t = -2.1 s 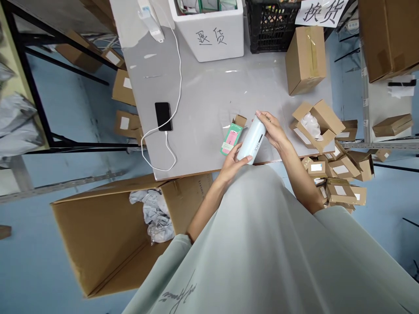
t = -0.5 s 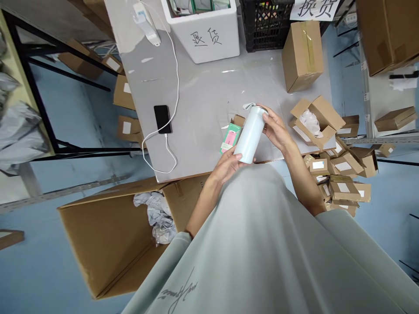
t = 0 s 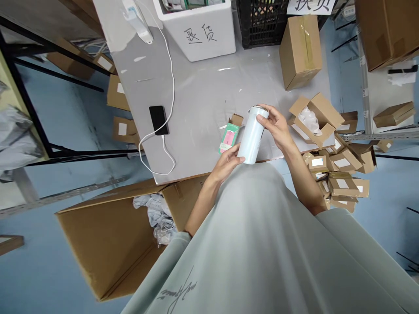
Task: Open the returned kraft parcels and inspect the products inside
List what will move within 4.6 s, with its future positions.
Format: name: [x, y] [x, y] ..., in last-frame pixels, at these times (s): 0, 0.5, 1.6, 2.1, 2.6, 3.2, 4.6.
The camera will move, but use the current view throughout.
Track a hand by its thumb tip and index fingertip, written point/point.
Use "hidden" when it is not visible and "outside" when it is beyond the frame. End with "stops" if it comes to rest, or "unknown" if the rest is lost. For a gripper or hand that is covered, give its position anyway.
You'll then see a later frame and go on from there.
light blue bottle: [252, 136] [251, 136] [254, 131] [294, 126] [267, 123] [261, 134] hidden
green and pink product box: [230, 137] [230, 137] [230, 137] [233, 129] [238, 139] [241, 142] [244, 143]
left hand: [246, 158]/[251, 144] [248, 162]/[252, 149] [251, 143]/[238, 123] [243, 140]/[230, 121] [234, 149]/[234, 137] [238, 150]/[242, 136] [243, 152]/[242, 135]
right hand: [257, 115]/[255, 105] [257, 111]/[252, 107] [271, 109]/[265, 114] [280, 126]/[279, 123] [285, 120]/[283, 114] [270, 136]/[266, 123] [251, 144]/[242, 140]

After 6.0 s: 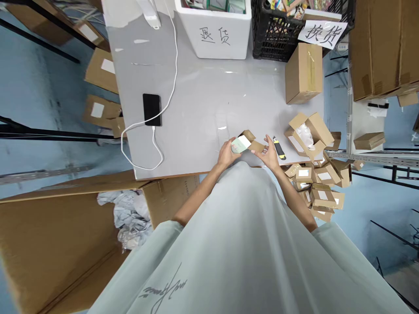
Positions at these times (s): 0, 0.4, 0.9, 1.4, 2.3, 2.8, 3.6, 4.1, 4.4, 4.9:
green and pink product box: [242, 144] [242, 144] [240, 145] [245, 147] [244, 148] [246, 147] [248, 149] [234, 141] [225, 136] [223, 139]
left hand: [240, 154]/[235, 138] [240, 154]/[237, 138] [240, 155]/[235, 139] [242, 157]/[240, 141] [242, 157]/[241, 141] [243, 157]/[242, 141] [243, 159]/[244, 142] [237, 149]/[233, 141] [225, 141]/[226, 133] [216, 129]/[207, 121]
right hand: [250, 149]/[264, 133] [248, 141]/[252, 133] [243, 144]/[252, 127] [243, 145]/[248, 134] [245, 145]/[249, 137] [247, 144]/[253, 135] [249, 146]/[254, 141] [244, 142]/[251, 127] [237, 152]/[235, 137] [232, 159]/[234, 141]

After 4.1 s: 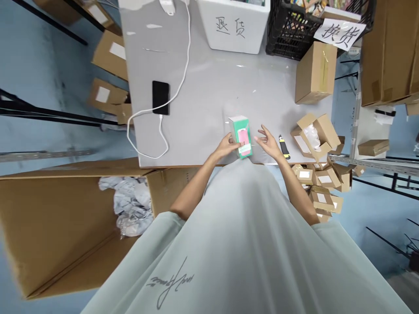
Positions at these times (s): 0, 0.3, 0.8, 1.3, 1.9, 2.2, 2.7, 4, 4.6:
green and pink product box: [241, 136] [233, 130] [232, 132] [236, 131] [236, 130] [246, 131] [273, 121] [283, 14] [267, 2]
left hand: [244, 144]/[240, 136] [234, 135]/[233, 127] [225, 122]/[216, 113] [219, 123]/[229, 125] [222, 131]/[221, 118] [236, 138]/[241, 129] [277, 126]/[271, 118] [286, 31]/[275, 39] [269, 15]/[260, 23]
right hand: [252, 138]/[258, 123] [245, 147]/[243, 132] [239, 153]/[241, 136] [247, 147]/[242, 143] [241, 153]/[237, 147] [253, 152]/[244, 152] [285, 137]/[277, 129] [300, 23]/[284, 37] [279, 11]/[267, 24]

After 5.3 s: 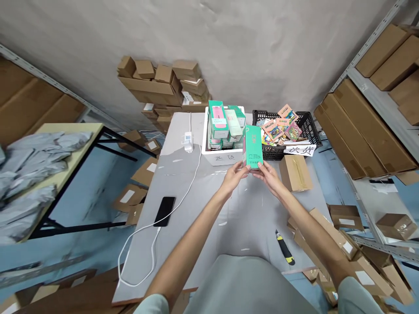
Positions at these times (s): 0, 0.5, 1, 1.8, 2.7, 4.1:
green and pink product box: [253, 147] [259, 136] [262, 129] stops
open kraft box with white wrapping: [321, 242] [321, 242] [321, 242] [321, 242] [342, 272] outside
left hand: [251, 165]/[249, 162] [260, 149]/[256, 148] [266, 145]/[265, 140] [297, 223]/[288, 211] [309, 252]/[310, 241] outside
right hand: [257, 163]/[253, 160] [265, 147]/[262, 146] [274, 138]/[276, 140] [347, 262]/[343, 257] [342, 291]/[340, 281] unknown

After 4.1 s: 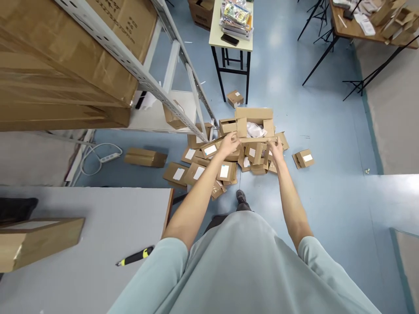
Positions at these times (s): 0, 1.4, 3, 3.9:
taped kraft parcel: [38, 243] [38, 243] outside outside
left hand: [240, 142]/[237, 134] outside outside outside

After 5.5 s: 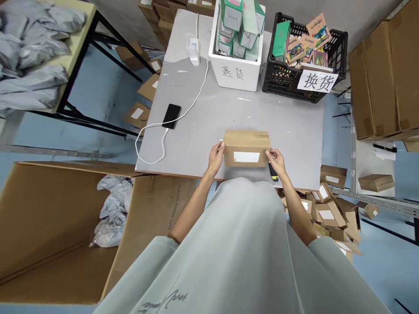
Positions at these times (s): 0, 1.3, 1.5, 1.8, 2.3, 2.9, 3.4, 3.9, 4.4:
taped kraft parcel: [247, 148] [244, 152] [244, 151] [242, 146] [244, 152] [237, 160] [230, 157] [247, 152] [235, 150]
left hand: [223, 144]/[224, 142] [222, 160]/[225, 157] [225, 154]/[227, 147] [221, 156]/[219, 144] [224, 158]/[224, 154] [216, 154]/[214, 151] [206, 146]/[209, 147] [224, 155]/[225, 158] [217, 152]/[213, 150]
right hand: [266, 152]/[267, 153] [260, 155]/[263, 155] [258, 150]/[259, 148] [262, 156]/[263, 153] [265, 157]/[263, 157] [271, 169]/[274, 166] [249, 166]/[251, 155] [264, 152]/[267, 143] [255, 153]/[252, 152]

